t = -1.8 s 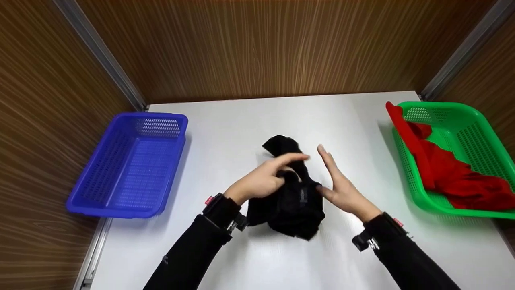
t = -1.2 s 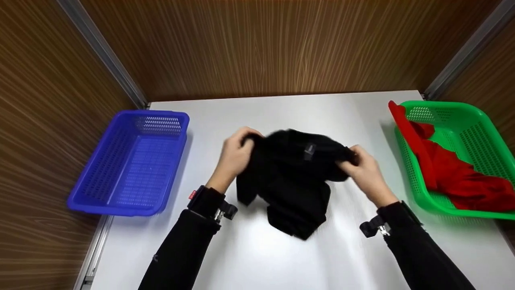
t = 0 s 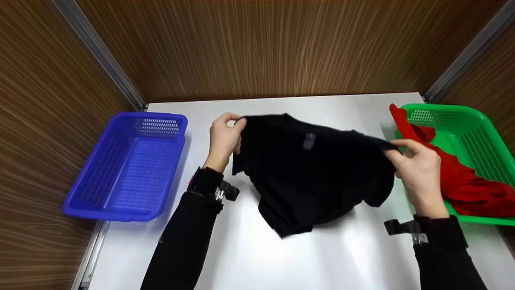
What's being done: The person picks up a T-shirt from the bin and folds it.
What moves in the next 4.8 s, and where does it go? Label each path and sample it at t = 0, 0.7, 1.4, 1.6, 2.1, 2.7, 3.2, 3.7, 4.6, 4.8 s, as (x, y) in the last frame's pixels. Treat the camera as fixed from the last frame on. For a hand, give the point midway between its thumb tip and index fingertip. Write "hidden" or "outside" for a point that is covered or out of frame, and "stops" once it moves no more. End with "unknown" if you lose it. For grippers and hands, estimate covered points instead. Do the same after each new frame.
black T-shirt: (309, 173) (300, 155) (300, 155) (297, 154) (296, 155) (287, 161) (284, 178) (286, 177) (287, 176) (283, 165)
left hand: (250, 119) (266, 105) (279, 180) (267, 164) (282, 192) (247, 171) (263, 193) (241, 209) (257, 192) (243, 177)
right hand: (388, 145) (359, 133) (315, 190) (313, 187) (296, 201) (308, 200) (339, 210) (357, 219) (358, 181) (353, 183)

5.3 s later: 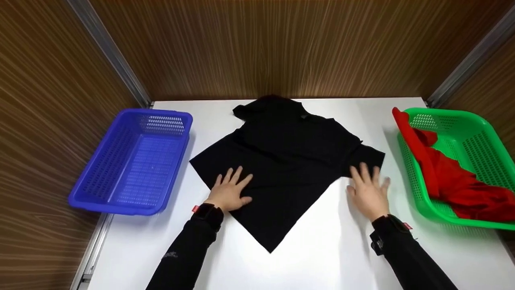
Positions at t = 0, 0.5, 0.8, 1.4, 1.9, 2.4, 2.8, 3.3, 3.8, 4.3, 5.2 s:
black T-shirt: (282, 164) (284, 160) (287, 163) (291, 160) (292, 159) (289, 158) (288, 159) (288, 159) (291, 161) (293, 171) (292, 166)
left hand: (255, 183) (250, 173) (268, 182) (268, 178) (256, 176) (244, 193) (223, 200) (214, 189) (215, 186) (217, 180) (220, 160)
right hand: (354, 176) (349, 188) (336, 193) (350, 185) (338, 189) (347, 204) (359, 227) (364, 211) (381, 206) (383, 185) (372, 147)

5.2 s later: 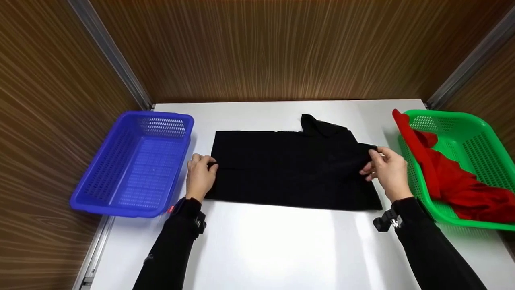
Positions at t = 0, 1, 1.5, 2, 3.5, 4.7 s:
black T-shirt: (293, 168) (291, 169) (293, 184) (292, 192) (291, 204) (288, 175)
left hand: (221, 162) (236, 185) (238, 188) (239, 187) (225, 179) (219, 149)
right hand: (373, 149) (352, 188) (351, 188) (348, 180) (343, 169) (363, 125)

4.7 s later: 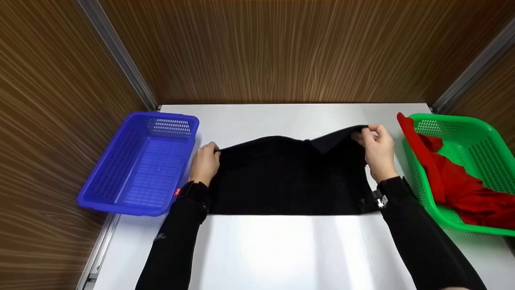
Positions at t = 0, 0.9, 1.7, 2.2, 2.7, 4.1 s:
black T-shirt: (291, 177) (291, 186) (291, 187) (291, 186) (293, 184) (292, 157)
left hand: (223, 150) (220, 170) (235, 177) (234, 177) (241, 192) (296, 187)
right hand: (366, 128) (374, 181) (333, 185) (332, 190) (333, 178) (305, 188)

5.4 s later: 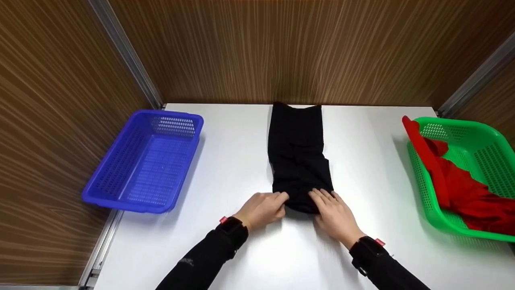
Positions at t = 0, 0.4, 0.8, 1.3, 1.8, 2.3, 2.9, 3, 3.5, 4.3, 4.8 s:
black T-shirt: (298, 159) (297, 163) (296, 167) (297, 176) (296, 172) (297, 170) (296, 170) (296, 170) (296, 170) (294, 168) (293, 185)
left hand: (286, 202) (283, 211) (285, 212) (286, 189) (284, 165) (283, 159) (278, 163) (278, 165) (276, 207) (269, 202) (265, 197)
right hand: (318, 201) (327, 216) (327, 213) (325, 192) (323, 167) (321, 162) (321, 166) (321, 167) (316, 205) (328, 202) (328, 196)

